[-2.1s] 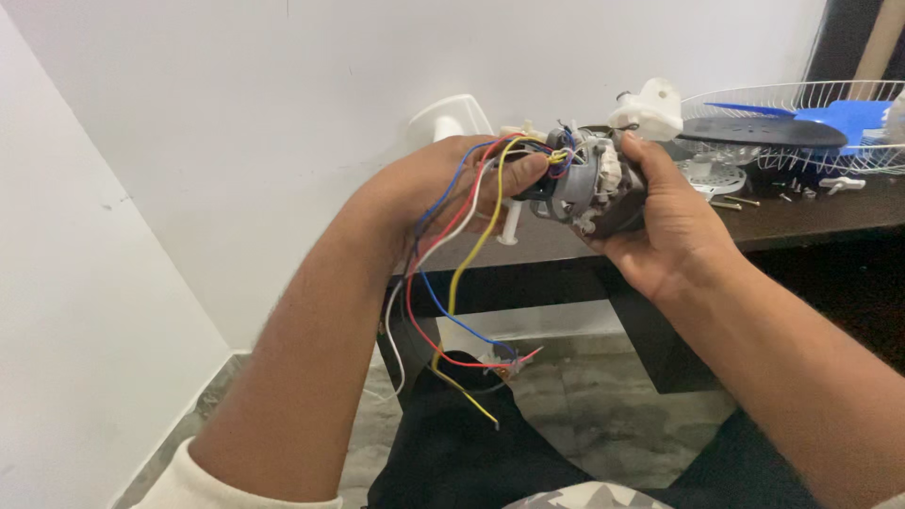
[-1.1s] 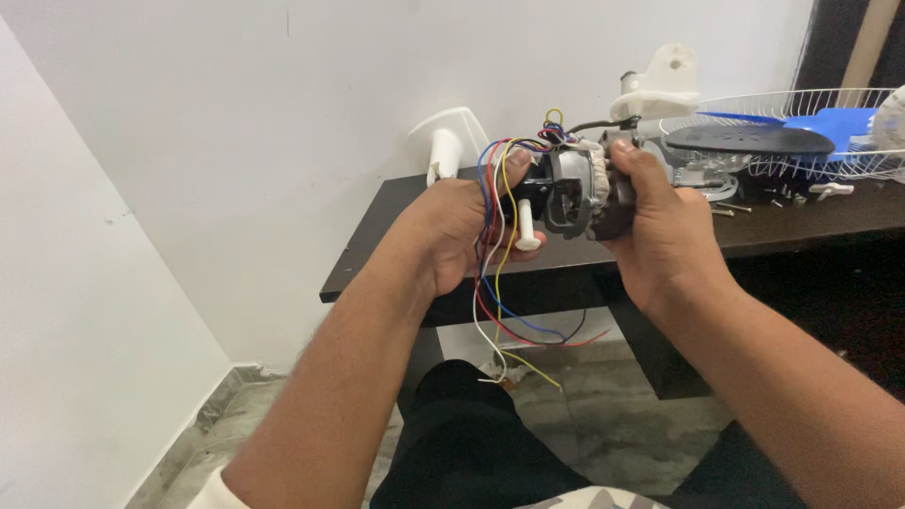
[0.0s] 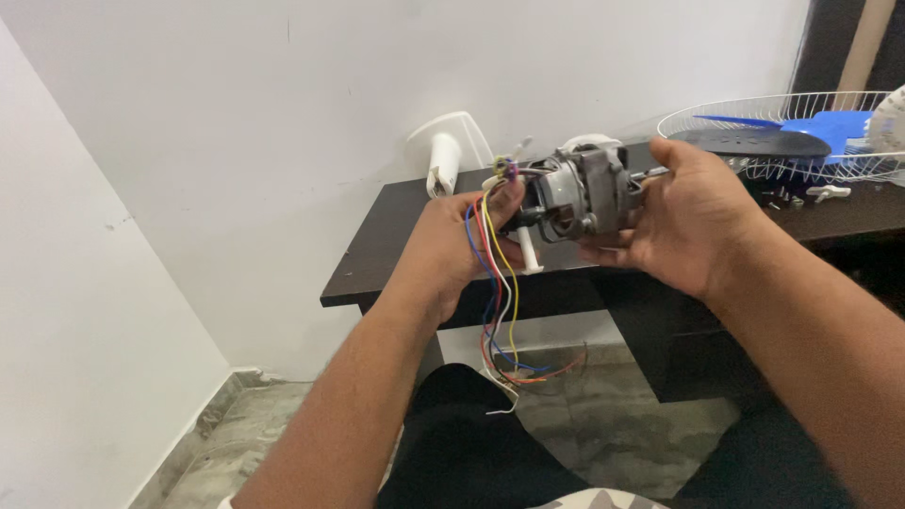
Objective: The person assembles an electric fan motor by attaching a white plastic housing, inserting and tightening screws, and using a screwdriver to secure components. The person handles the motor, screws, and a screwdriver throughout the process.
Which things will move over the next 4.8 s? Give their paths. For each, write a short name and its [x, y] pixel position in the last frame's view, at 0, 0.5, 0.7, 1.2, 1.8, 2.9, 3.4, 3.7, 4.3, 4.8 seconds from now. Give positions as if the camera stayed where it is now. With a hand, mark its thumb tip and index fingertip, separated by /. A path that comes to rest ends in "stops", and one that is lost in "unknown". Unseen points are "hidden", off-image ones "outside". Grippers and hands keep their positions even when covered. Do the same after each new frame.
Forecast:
grey fan motor with white bracket and wires: [584, 194] [555, 170] [551, 165] [563, 166] [559, 189] [602, 195] [611, 200] [610, 204] [620, 205] [665, 288]
left hand: [518, 187]/[521, 226] [468, 170]/[500, 201] [461, 167]/[489, 197] [473, 185]/[502, 200] [481, 211]/[523, 234] [536, 207]/[567, 239] [541, 214]/[568, 233] [536, 223]/[565, 241] [518, 286]/[532, 305] [634, 296]/[591, 287]
right hand: [653, 137]/[590, 182] [620, 134]/[574, 156] [618, 136]/[572, 156] [615, 158]/[589, 143] [602, 197]/[586, 149] [612, 192]/[633, 161] [622, 175]/[639, 173] [613, 188]/[635, 178] [611, 200]/[640, 183] [663, 298]/[715, 268]

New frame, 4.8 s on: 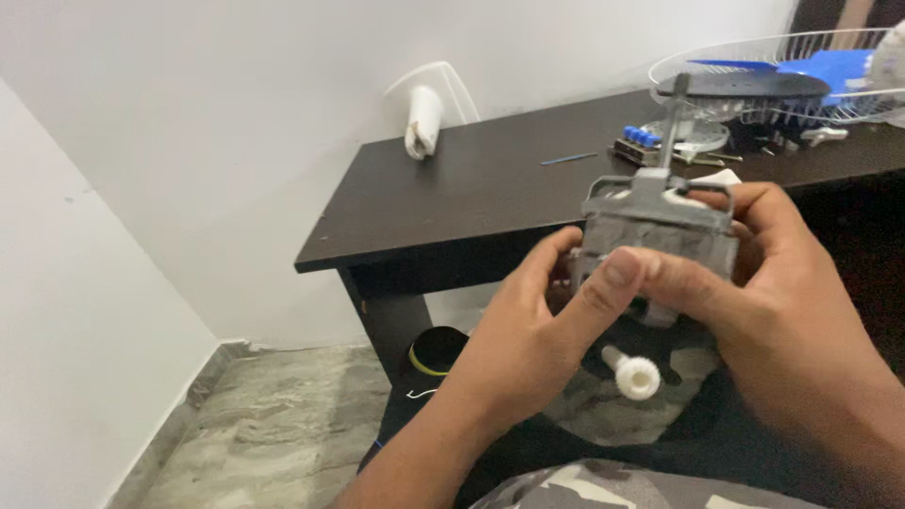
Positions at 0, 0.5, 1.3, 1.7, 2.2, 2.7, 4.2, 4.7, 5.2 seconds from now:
grey fan motor with white bracket and wires: [655, 252] [629, 380] [622, 405] [628, 416] [628, 418] [618, 411] [605, 420] [629, 441] [625, 440]
left hand: [619, 264]/[574, 255] [616, 391]/[599, 356] [619, 429]/[602, 383] [619, 436]/[607, 390] [621, 437]/[603, 391] [611, 428]/[601, 386] [573, 396]/[602, 380] [591, 416]/[622, 400] [586, 409]/[616, 391]
right hand: [652, 263]/[708, 227] [643, 382]/[662, 348] [653, 417]/[649, 379] [675, 405]/[663, 382] [659, 415]/[651, 407] [640, 416]/[635, 405] [689, 370]/[682, 373] [683, 370]/[679, 340] [688, 366]/[696, 348]

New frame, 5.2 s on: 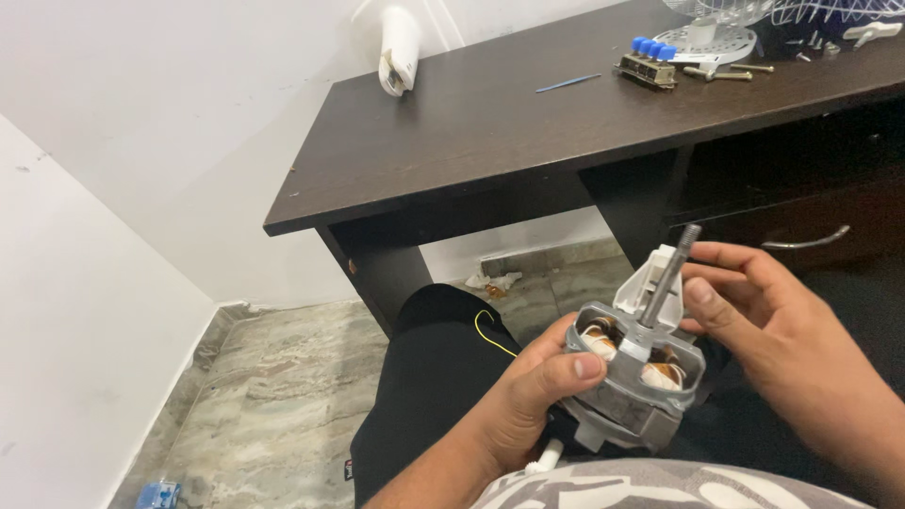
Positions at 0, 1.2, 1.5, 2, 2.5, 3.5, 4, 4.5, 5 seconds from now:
grey fan motor with white bracket and wires: [632, 379] [603, 377] [602, 385] [554, 395] [562, 273] [610, 311] [604, 306] [597, 318] [592, 313]
left hand: [590, 354]/[622, 329] [629, 406]/[607, 351] [552, 365]/[558, 371] [522, 305]/[561, 381] [514, 227]/[563, 246] [599, 292]/[627, 311] [598, 315]/[567, 266] [632, 364]/[530, 254] [627, 364]/[529, 251]
right hand: [702, 296]/[710, 276] [664, 378]/[644, 346] [667, 384]/[631, 348] [603, 372]/[566, 335] [642, 258]/[608, 281] [641, 295]/[605, 302] [639, 309]/[616, 266] [645, 350]/[621, 301] [680, 297]/[644, 236]

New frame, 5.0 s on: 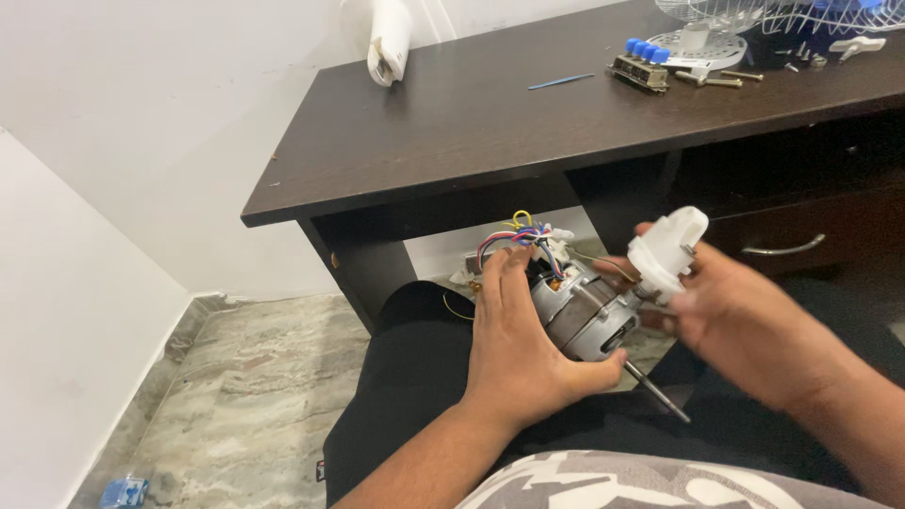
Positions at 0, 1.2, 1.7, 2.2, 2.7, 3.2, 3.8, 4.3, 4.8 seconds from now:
grey fan motor with white bracket and wires: [583, 311] [613, 334] [611, 330] [589, 230] outside [511, 15] [507, 14] [494, 16] [493, 26]
left hand: [616, 363]/[521, 247] [640, 396]/[567, 257] [638, 388]/[566, 262] [591, 219]/[580, 217] outside/[548, 21] outside/[520, 25] outside/[518, 7] outside/[508, 20] outside/[509, 19]
right hand: [671, 297]/[636, 235] [660, 275]/[665, 257] [683, 249]/[662, 258] [734, 201]/[724, 161] [544, 38]/outside [526, 45]/outside [525, 46]/outside [521, 50]/outside [530, 58]/outside

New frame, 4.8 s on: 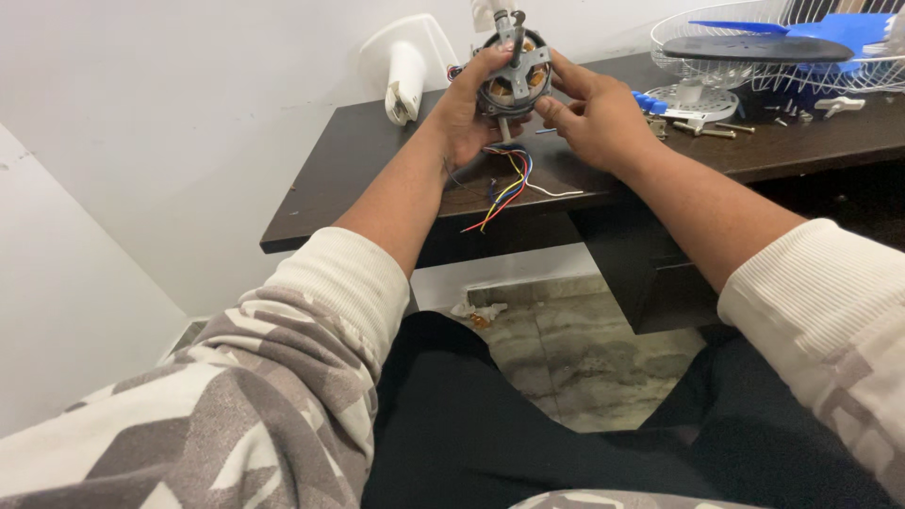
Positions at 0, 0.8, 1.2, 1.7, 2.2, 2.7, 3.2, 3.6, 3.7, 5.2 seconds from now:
grey fan motor with white bracket and wires: [512, 78] [440, 49] [470, 64] [522, 93] [527, 109] [522, 101] [437, 57] [454, 58] stops
left hand: [501, 54]/[527, 71] [377, 34]/[470, 16] [407, 35]/[499, 25] [488, 74]/[532, 72] [516, 104]/[557, 84] [506, 87]/[539, 83] [384, 47]/[447, 49] [394, 35]/[463, 54] [414, 18]/[475, 51] [438, 1]/[475, 67]
right hand: [545, 107]/[551, 51] [470, 188]/[468, 178] [550, 101]/[543, 105] [574, 61]/[567, 62] [566, 79]/[563, 88] [574, 84]/[557, 85] [565, 89]/[552, 98] [562, 89]/[548, 101] [567, 89]/[551, 104] [539, 68]/[530, 72]

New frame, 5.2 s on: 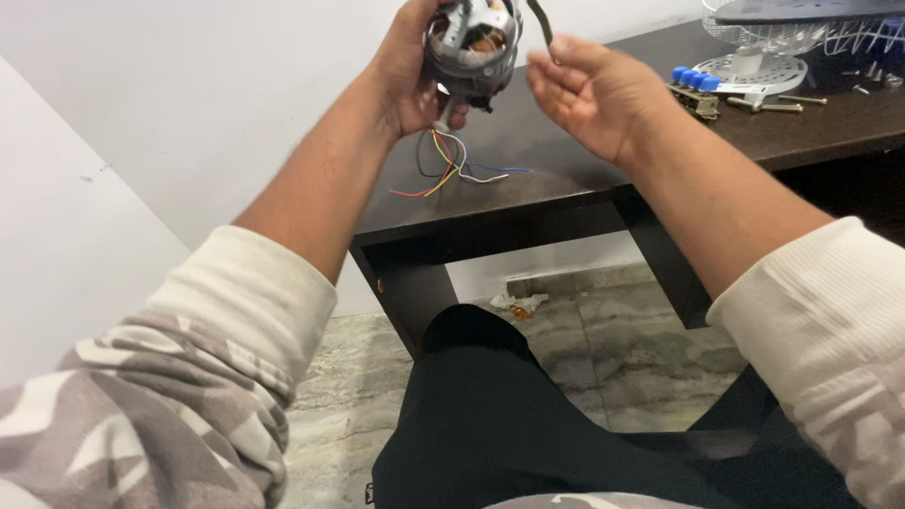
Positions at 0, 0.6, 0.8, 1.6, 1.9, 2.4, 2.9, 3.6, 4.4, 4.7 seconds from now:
grey fan motor with white bracket and wires: [472, 47] [499, 53] [501, 60] [501, 59] [495, 59] [489, 56] [486, 56] [482, 59] [494, 61] [491, 62]
long thin metal screw: [803, 100] [803, 100] [803, 100] [803, 100] [803, 100] [803, 100] [799, 77] [801, 81] [799, 87] [793, 90]
left hand: outside/[493, 50] [470, 12]/[515, 55] [466, 21]/[510, 53] [480, 28]/[519, 54] [470, 31]/[509, 57] [465, 30]/[505, 54] [459, 28]/[502, 51] [458, 30]/[504, 54] [470, 37]/[509, 64] [465, 35]/[504, 62]
right hand: [561, 44]/[552, 49] [547, 54]/[536, 65] [546, 65]/[528, 58] [547, 73]/[537, 65] [719, 75]/[718, 64] [812, 102]/[836, 84] [847, 90]/[848, 93] [824, 93]/[846, 96] [817, 101]/[843, 110] [824, 91]/[839, 108]

